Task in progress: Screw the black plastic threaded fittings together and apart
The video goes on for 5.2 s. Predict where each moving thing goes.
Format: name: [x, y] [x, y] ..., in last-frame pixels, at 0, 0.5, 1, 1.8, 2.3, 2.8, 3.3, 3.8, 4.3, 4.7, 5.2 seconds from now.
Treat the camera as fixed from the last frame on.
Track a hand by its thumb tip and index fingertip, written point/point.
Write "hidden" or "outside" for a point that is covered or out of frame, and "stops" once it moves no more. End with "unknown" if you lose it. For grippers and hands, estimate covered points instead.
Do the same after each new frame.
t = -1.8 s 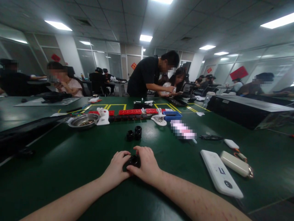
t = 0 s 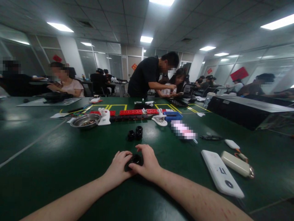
left hand: [136, 170]/[135, 160] [135, 170]/[136, 160] [136, 170]/[134, 161] [136, 170]/[132, 165] stops
right hand: [132, 165]/[136, 149] [133, 165]/[135, 149] [133, 163]/[136, 146] [135, 166]/[131, 151] [133, 168]/[130, 151] [133, 169]/[131, 151] [134, 167]/[132, 150] [133, 166]/[132, 151] [132, 165]/[133, 150] [132, 165]/[132, 155] [133, 165]/[132, 155]

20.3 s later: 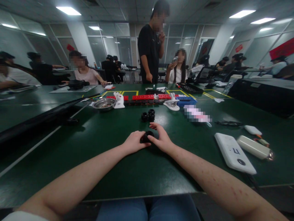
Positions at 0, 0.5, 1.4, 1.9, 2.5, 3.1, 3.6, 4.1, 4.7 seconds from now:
black plastic threaded fitting: [147, 137] [136, 134] [76, 141] stops
black plastic threaded fitting: [152, 112] [152, 112] [152, 112] [152, 112] [155, 113] [157, 132] [149, 143] [149, 142] [147, 140]
left hand: [151, 145]/[146, 140] [140, 139]/[134, 135] [81, 142]/[68, 146] [162, 155]/[158, 142] [174, 166]/[173, 147] [154, 147]/[150, 136] [152, 155]/[153, 141] [152, 153]/[150, 143] [150, 151]/[149, 141]
right hand: [149, 136]/[151, 124] [152, 132]/[153, 123] [152, 132]/[151, 127] [156, 106]/[157, 106] [152, 110]/[154, 111] [157, 132]/[155, 132] [145, 148]/[146, 137] [147, 145]/[148, 130] [147, 142]/[148, 129]

